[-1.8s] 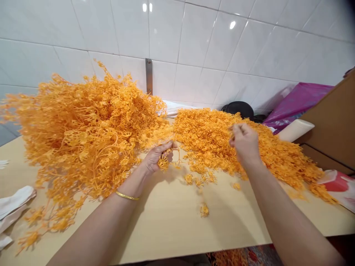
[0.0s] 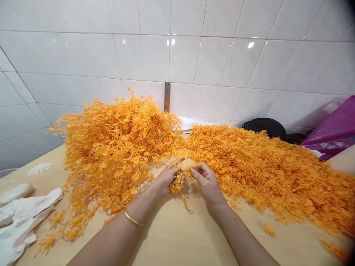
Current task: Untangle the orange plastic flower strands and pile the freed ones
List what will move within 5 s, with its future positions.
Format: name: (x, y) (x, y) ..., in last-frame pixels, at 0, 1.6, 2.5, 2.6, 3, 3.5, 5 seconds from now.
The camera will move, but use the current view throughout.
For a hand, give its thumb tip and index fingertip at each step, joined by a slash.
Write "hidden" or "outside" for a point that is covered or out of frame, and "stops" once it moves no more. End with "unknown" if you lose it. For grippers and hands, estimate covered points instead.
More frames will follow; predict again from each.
small orange plastic flower strand: (180, 181) (176, 181) (183, 180) (185, 179) (183, 183) (184, 187) (187, 191)
right hand: (193, 170)/(194, 172) (190, 188)/(184, 187) (197, 167)/(201, 158) (196, 169)/(197, 160) (187, 174)/(190, 182) (189, 172)/(193, 183) (199, 166)/(197, 161)

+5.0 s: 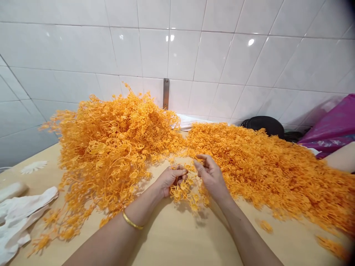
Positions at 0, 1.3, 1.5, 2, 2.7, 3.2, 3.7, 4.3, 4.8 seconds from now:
small orange plastic flower strand: (186, 189) (183, 184) (187, 181) (179, 178) (183, 183) (185, 179) (181, 166) (175, 166) (186, 177)
left hand: (188, 172)/(185, 173) (187, 168)/(183, 170) (188, 167)/(185, 168) (182, 163)/(177, 164) (189, 171)/(182, 177) (185, 163)/(179, 169) (192, 166)/(182, 173) (181, 159)/(177, 167) (190, 166)/(187, 174)
right hand: (198, 164)/(197, 160) (191, 168)/(192, 175) (208, 158)/(209, 167) (210, 158)/(206, 156) (226, 154)/(224, 160) (195, 171)/(196, 174) (212, 158)/(213, 170) (236, 154)/(232, 154) (188, 170)/(187, 174)

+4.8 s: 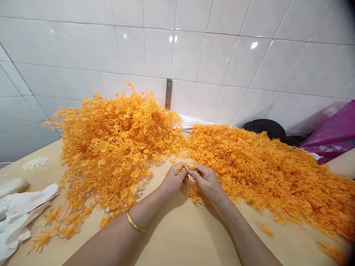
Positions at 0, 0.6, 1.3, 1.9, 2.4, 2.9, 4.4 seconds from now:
small orange plastic flower strand: (187, 177) (171, 163) (182, 173) (182, 177) (190, 180) (186, 176) (182, 181)
left hand: (191, 166)/(188, 175) (179, 157)/(176, 164) (190, 170)/(186, 173) (188, 167)/(182, 171) (198, 188)/(189, 188) (197, 176)/(187, 180) (194, 177)/(192, 183)
right hand: (189, 170)/(189, 174) (208, 163)/(209, 167) (201, 165)/(201, 169) (193, 172)/(193, 178) (201, 164)/(201, 170) (234, 155)/(232, 162) (236, 155)/(233, 164)

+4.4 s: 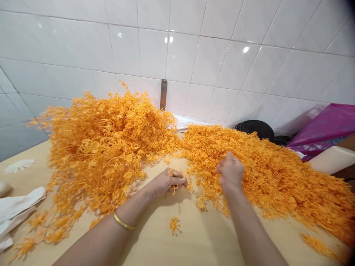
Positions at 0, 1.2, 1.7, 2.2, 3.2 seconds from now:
small orange plastic flower strand: (175, 181) (191, 182) (188, 210) (180, 204) (168, 196)
left hand: (187, 177)/(185, 183) (202, 192)/(202, 187) (203, 208)/(193, 211) unknown
right hand: (227, 155)/(224, 164) (171, 191)/(168, 182) (177, 188)/(177, 172) (180, 182)/(180, 174) (193, 174)/(189, 175)

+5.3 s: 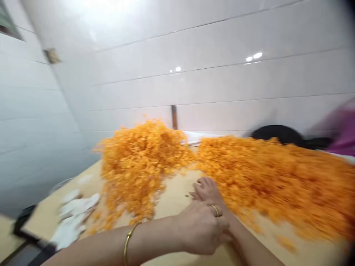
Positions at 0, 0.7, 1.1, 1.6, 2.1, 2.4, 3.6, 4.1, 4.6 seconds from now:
long branching orange plastic flower strand: hidden hidden hidden hidden (147, 201) (152, 194) (181, 183) (242, 182) (221, 187)
right hand: (192, 193)/(193, 191) (189, 192)/(188, 190) (191, 192)/(191, 190) (151, 187)/(149, 190) (149, 183)/(148, 189) (159, 176)/(158, 180) (175, 163)/(176, 169) (238, 147)/(239, 153) (223, 156)/(223, 162)

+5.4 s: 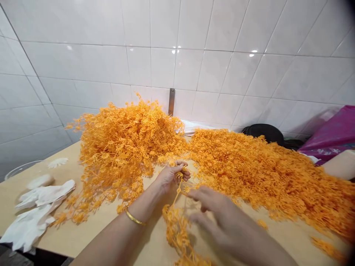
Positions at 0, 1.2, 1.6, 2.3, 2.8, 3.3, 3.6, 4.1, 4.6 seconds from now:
long branching orange plastic flower strand: (177, 222) (183, 216) (176, 220) (176, 224) (179, 222) (175, 227) (172, 231) (174, 227) (173, 231)
left hand: (184, 166)/(186, 165) (188, 172)/(185, 172) (187, 173)/(185, 173) (195, 182)/(195, 185) (195, 182)/(197, 185) (198, 179)/(199, 184) (197, 185)/(198, 190) (198, 184)/(199, 190) (194, 181)/(197, 188)
right hand: (194, 216)/(187, 203) (191, 175)/(190, 181) (218, 159)/(218, 165) (217, 160)/(217, 168) (201, 168)/(199, 171) (204, 164)/(204, 170) (234, 158)/(232, 162) (195, 171)/(195, 176) (231, 158)/(230, 160)

